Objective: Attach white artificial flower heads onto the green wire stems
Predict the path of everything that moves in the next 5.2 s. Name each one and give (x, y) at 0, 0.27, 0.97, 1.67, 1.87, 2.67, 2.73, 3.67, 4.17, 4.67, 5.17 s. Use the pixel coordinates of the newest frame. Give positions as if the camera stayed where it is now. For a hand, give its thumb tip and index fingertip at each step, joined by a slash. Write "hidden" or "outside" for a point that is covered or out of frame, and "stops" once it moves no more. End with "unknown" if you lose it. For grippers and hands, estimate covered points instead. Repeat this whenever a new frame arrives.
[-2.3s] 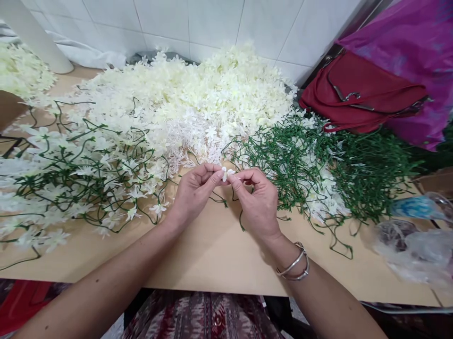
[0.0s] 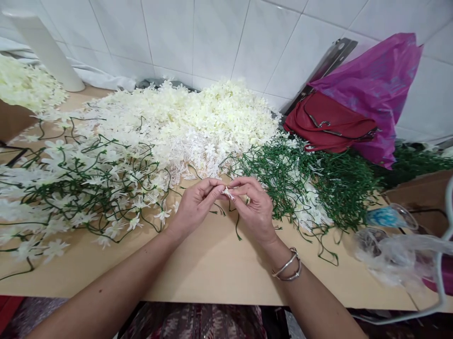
white flower head: (227, 192) (226, 193) (232, 186) (242, 185) (234, 198) (233, 203) (233, 202) (234, 193) (231, 194) stops
left hand: (225, 186)/(226, 189) (229, 186)/(227, 191) (219, 178)/(227, 181) (212, 171)/(212, 163) (203, 166)/(203, 158) (225, 200)/(245, 188) (225, 199)/(241, 189) (224, 196)/(236, 189) (225, 193)/(234, 188) stops
right hand: (232, 192)/(228, 197) (229, 193)/(227, 195) (237, 187)/(236, 190) (243, 184)/(247, 185) (232, 197)/(236, 194) (233, 201)/(239, 201) (233, 200)/(238, 201) (233, 194)/(239, 192) (231, 191)/(237, 190) (230, 195)/(236, 192) (231, 197)/(236, 194)

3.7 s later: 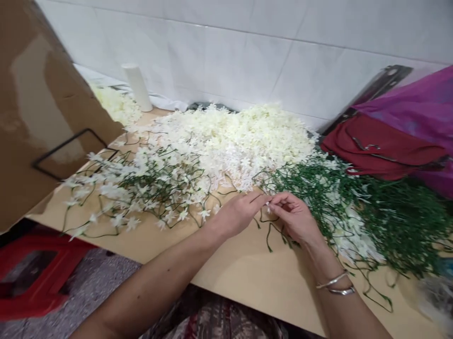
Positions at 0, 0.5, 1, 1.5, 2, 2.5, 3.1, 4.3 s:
white flower head: (268, 205) (266, 206) (265, 206) (265, 207) (265, 207) (264, 208) (282, 200) (271, 201)
left hand: (259, 206)/(271, 202) (259, 204)/(268, 201) (259, 202)/(267, 201) (259, 203)/(266, 202) (258, 202)/(264, 202) (258, 203)/(264, 203) (260, 198)/(264, 199) (261, 202)/(260, 203)
right hand: (268, 205)/(273, 205) (267, 203)/(272, 203) (266, 206)/(270, 205) (267, 207)/(270, 207) (265, 207)/(270, 206) (263, 208)/(268, 208) (285, 200)/(286, 199) (273, 198)/(276, 202)

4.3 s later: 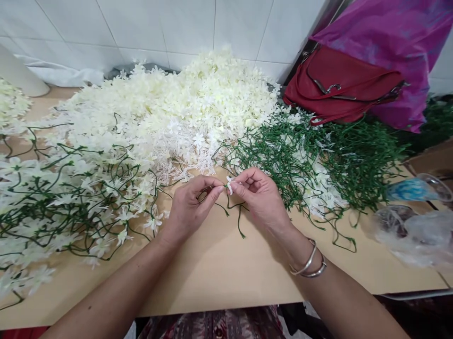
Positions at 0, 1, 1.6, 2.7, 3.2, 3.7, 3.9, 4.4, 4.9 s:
white flower head: (229, 185) (226, 187) (224, 190) (206, 189) (211, 197) hidden hidden hidden hidden
green wire stem: (221, 187) (220, 188) (220, 193) (187, 190) (188, 193) hidden hidden hidden hidden
green wire stem: (222, 207) (222, 207) (222, 207) (222, 207) (222, 207) (210, 191) (205, 189) (186, 182) (211, 210)
white plastic stamen: hidden hidden hidden hidden hidden hidden hidden (215, 180) (225, 171)
left hand: (220, 188)/(221, 189) (218, 188)/(219, 190) (218, 189)/(219, 192) (177, 162)/(179, 167) (168, 159)/(173, 168) unknown
right hand: (229, 183)/(236, 184) (224, 187)/(228, 183) (221, 191)/(225, 190) (224, 189)/(225, 185) (217, 201)/(210, 193) (224, 193)/(223, 201) (222, 193)/(222, 200) (226, 186)/(221, 184) (230, 174)/(229, 179)

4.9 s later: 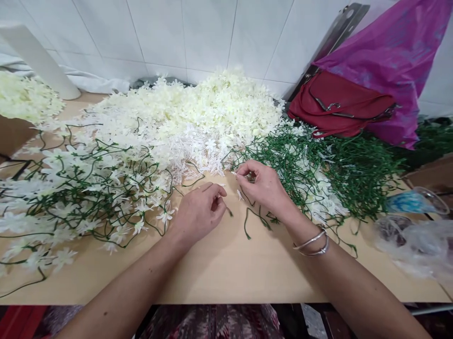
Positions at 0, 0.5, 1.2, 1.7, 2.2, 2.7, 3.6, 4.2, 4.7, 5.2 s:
white flower head: hidden hidden hidden hidden hidden (213, 147) (233, 185) (239, 184) (244, 180) (242, 178)
white plastic stamen: (234, 173) (245, 176) (249, 173) (246, 172) (246, 175) (245, 176) (238, 183) hidden hidden hidden
left hand: (216, 200)/(224, 197) (218, 188)/(221, 186) (215, 171)/(219, 166) (213, 161)/(215, 151) (207, 144)/(210, 147) (215, 146)/(212, 152) (237, 185)/(232, 190) (235, 185)/(233, 182) (229, 211)/(233, 207) (230, 202)/(229, 206)
right hand: (239, 177)/(239, 181) (248, 177)/(244, 175) (250, 173)/(248, 173) (249, 173)/(246, 174) (247, 176)/(241, 174) (247, 176)/(241, 174) (236, 186)/(240, 176) (242, 182)/(240, 184) (245, 179)/(246, 181) (244, 177)/(245, 178)

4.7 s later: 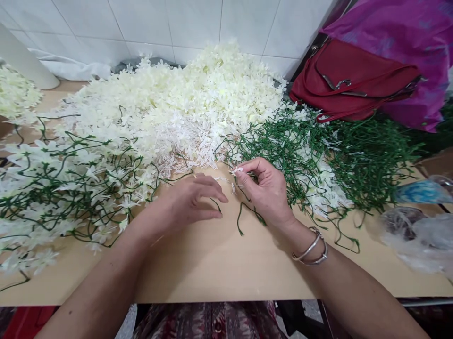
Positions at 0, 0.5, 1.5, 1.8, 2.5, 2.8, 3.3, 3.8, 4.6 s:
green wire stem: (214, 202) (216, 203) (207, 189) (213, 183) (204, 204) (205, 203) (201, 198) (198, 204) (198, 204)
white flower head: (236, 172) (234, 171) (231, 178) (228, 182) (224, 182) (224, 182) (224, 180) (224, 198) (224, 198)
white plastic stamen: hidden hidden hidden hidden hidden hidden hidden (233, 178) (231, 168)
left hand: (219, 207)/(224, 203) (222, 197)/(221, 201) (222, 179)/(220, 178) (222, 180)/(222, 182) (224, 182)/(222, 187) (223, 181)/(221, 187) (221, 183)/(217, 188) (213, 183)/(214, 184) (189, 157)/(194, 154)
right hand: (237, 172)/(238, 173) (235, 169)/(237, 171) (229, 177)/(233, 178) (226, 180)/(231, 182) (222, 181)/(228, 184) (222, 181)/(227, 183) (234, 171)/(236, 170) (236, 178)/(238, 184) (239, 172)/(234, 173)

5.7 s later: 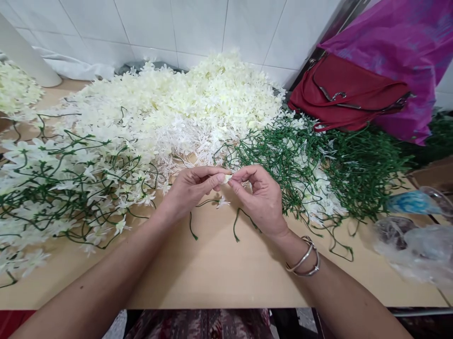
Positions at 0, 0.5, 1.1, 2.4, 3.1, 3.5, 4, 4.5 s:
green wire stem: (196, 207) (196, 207) (196, 207) (195, 220) (195, 226) (195, 227) (195, 224) (198, 224)
white flower head: (222, 202) (222, 202) (222, 202) (212, 242) (209, 249) (210, 249) (212, 245) (216, 242)
white flower head: (226, 179) (232, 180) (228, 179) (217, 196) stops
left hand: (228, 177)/(230, 175) (226, 183)/(235, 179) (209, 180)/(215, 178) (210, 196)/(207, 201) (209, 197)/(207, 202) (208, 198)/(206, 205) (207, 195)/(206, 202) (209, 198)/(207, 201)
right hand: (232, 179)/(235, 179) (235, 180)/(240, 167) (232, 179)/(236, 182) (215, 195)/(219, 196) (211, 195)/(216, 197) (210, 196)/(215, 198) (211, 193)/(213, 192) (214, 194)/(215, 191)

